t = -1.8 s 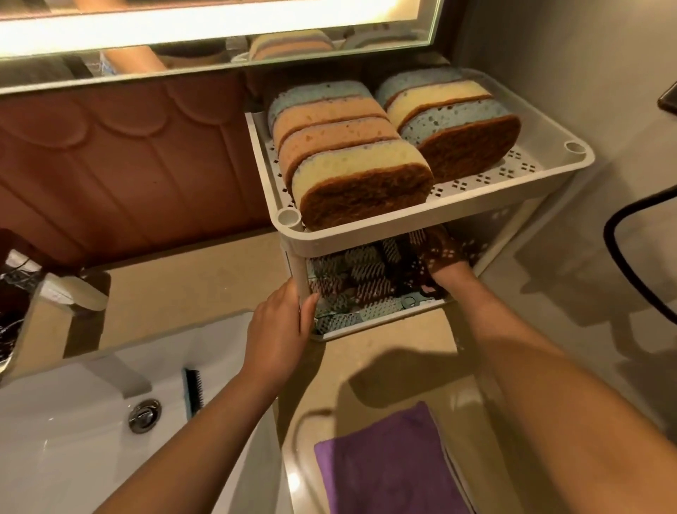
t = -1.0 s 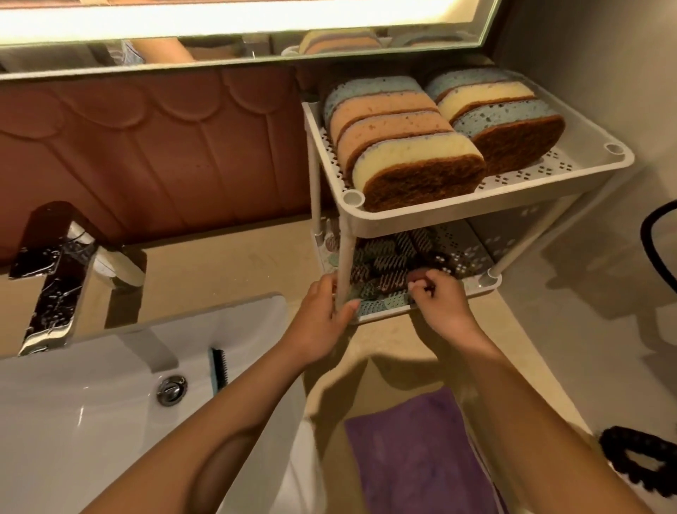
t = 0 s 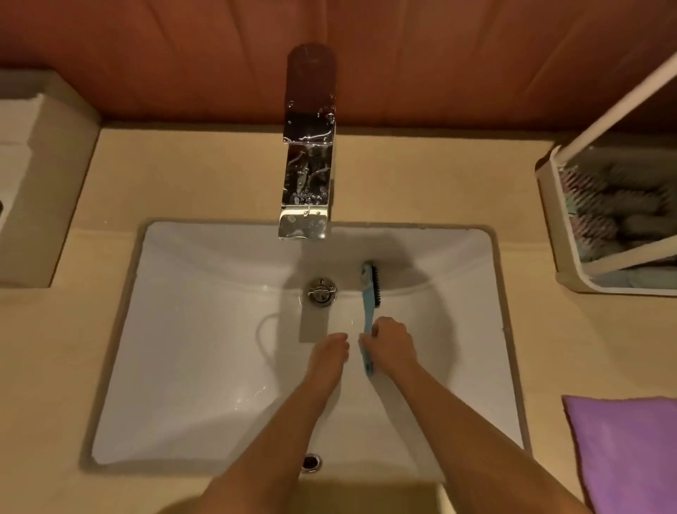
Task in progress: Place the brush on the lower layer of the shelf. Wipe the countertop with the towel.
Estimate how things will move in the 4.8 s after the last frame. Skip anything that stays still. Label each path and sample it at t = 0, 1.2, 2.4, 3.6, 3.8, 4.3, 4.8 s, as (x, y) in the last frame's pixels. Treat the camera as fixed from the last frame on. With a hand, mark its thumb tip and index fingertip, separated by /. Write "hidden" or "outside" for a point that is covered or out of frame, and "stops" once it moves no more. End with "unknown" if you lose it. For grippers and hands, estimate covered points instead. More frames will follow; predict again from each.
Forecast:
blue brush with black bristles: (369, 312) (501, 334) outside outside stops
purple towel: (628, 456) (628, 456) (628, 456) (628, 456) (631, 492) (616, 466) (563, 365)
left hand: (352, 340)/(350, 342) (478, 410)/(497, 421) outside outside/(666, 217) (619, 346)/(602, 309) (616, 452)/(573, 410) (558, 346)/(558, 298)
right hand: (363, 335)/(371, 341) (477, 364)/(486, 331) outside outside (645, 475)/(650, 426) (645, 443)/(632, 403) (568, 341)/(575, 314)

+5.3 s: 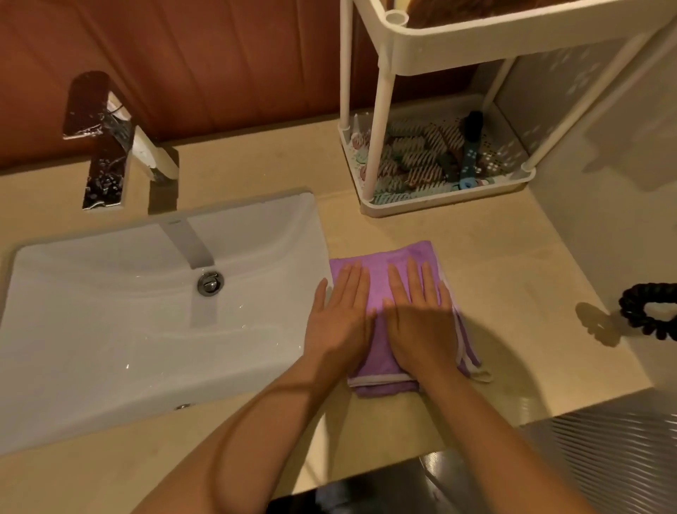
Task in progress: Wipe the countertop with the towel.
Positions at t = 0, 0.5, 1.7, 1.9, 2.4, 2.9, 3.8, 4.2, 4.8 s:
purple towel: (396, 318) (396, 394) (108, 493) (66, 501) outside outside outside outside outside
left hand: (373, 300)/(359, 277) (349, 394)/(343, 375) outside/(13, 465) outside outside outside outside outside outside
right hand: (388, 298)/(396, 272) (376, 386)/(392, 374) outside/(54, 484) outside/(6, 499) outside outside outside outside outside

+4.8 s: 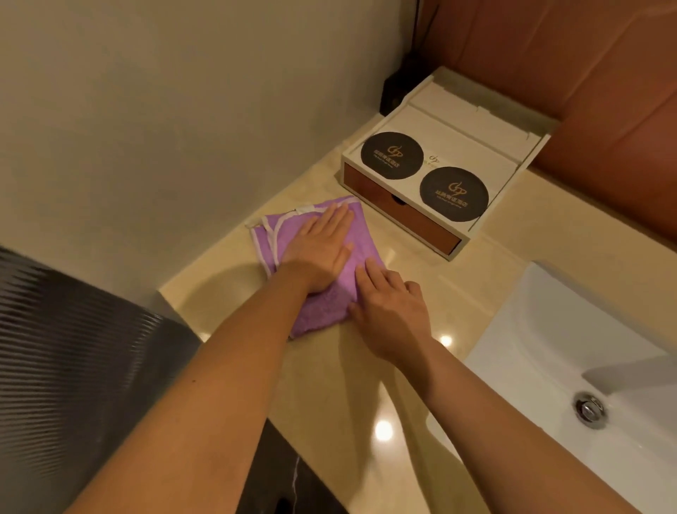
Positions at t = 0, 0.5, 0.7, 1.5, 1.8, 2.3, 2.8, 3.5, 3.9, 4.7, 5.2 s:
purple towel: (317, 265) (352, 296) (366, 320) (451, 359) (494, 331) (537, 263) (545, 245) (553, 220) (572, 236) (642, 305) outside
left hand: (348, 239)/(349, 204) (389, 275)/(394, 237) (407, 300)/(412, 259) (486, 327)/(476, 282) (521, 297)/(505, 256) (549, 218)/(530, 197) (530, 227)/(527, 191) (556, 196)/(555, 166) (571, 216)/(569, 184) (641, 302)/(634, 261) outside/(675, 332)
right hand: (348, 297)/(356, 259) (389, 357)/(395, 313) (410, 384)/(410, 341) (514, 396)/(527, 368) (568, 351)/(587, 326) (614, 255)/(626, 236) (573, 237)/(589, 216) (580, 213)/(589, 204) (602, 231)/(611, 214) (662, 315)/(671, 296) outside

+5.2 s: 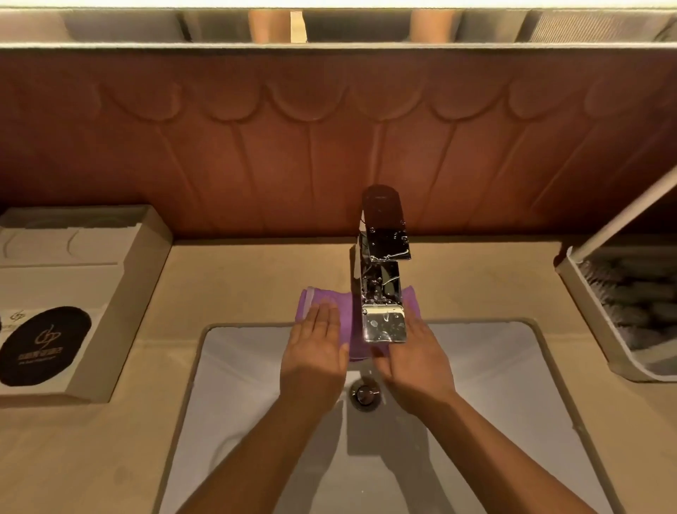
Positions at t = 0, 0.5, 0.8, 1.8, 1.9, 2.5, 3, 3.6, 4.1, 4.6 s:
purple towel: (352, 321) (434, 319) (440, 301) (448, 277) (458, 278) (502, 284) (523, 317) (550, 387) (608, 473) outside
left hand: (350, 336)/(335, 312) (401, 343)/(395, 301) (437, 307)/(417, 299) (449, 262)/(417, 249) (454, 271)/(428, 266) (495, 280)/(474, 268) (510, 309)/(488, 283) (510, 373)/(489, 385) (562, 434)/(547, 417) (628, 472)/(599, 412)
right hand: (373, 341)/(380, 297) (452, 332)/(450, 295) (457, 299)/(461, 293) (457, 266)/(464, 254) (469, 266)/(475, 255) (512, 276)/(519, 265) (535, 305)/(538, 276) (559, 373)/(556, 337) (632, 456)/(606, 390) outside

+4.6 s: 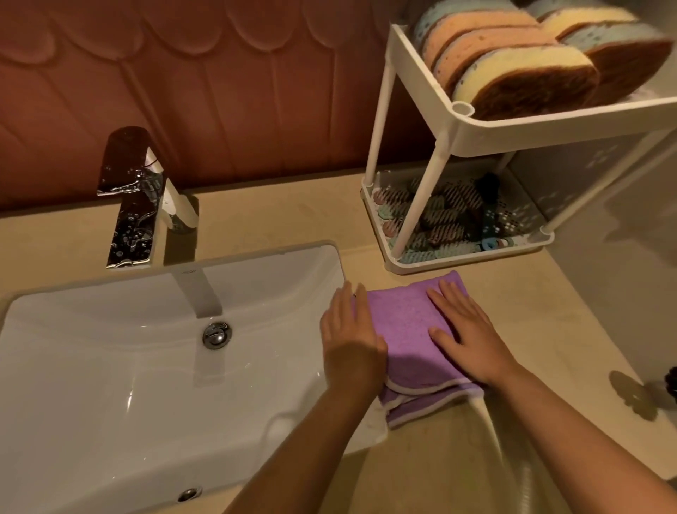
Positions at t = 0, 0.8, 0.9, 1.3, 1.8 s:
purple towel: (413, 344) (438, 365) (444, 373) (460, 400) (472, 409)
left hand: (376, 339)/(363, 301) (436, 357)/(399, 331) (441, 369)/(405, 339) (448, 411)/(414, 375) (381, 400)/(379, 368)
right hand: (427, 324)/(429, 285) (443, 343)/(449, 311) (449, 353)/(456, 319) (469, 382)/(473, 329) (431, 376)/(433, 334)

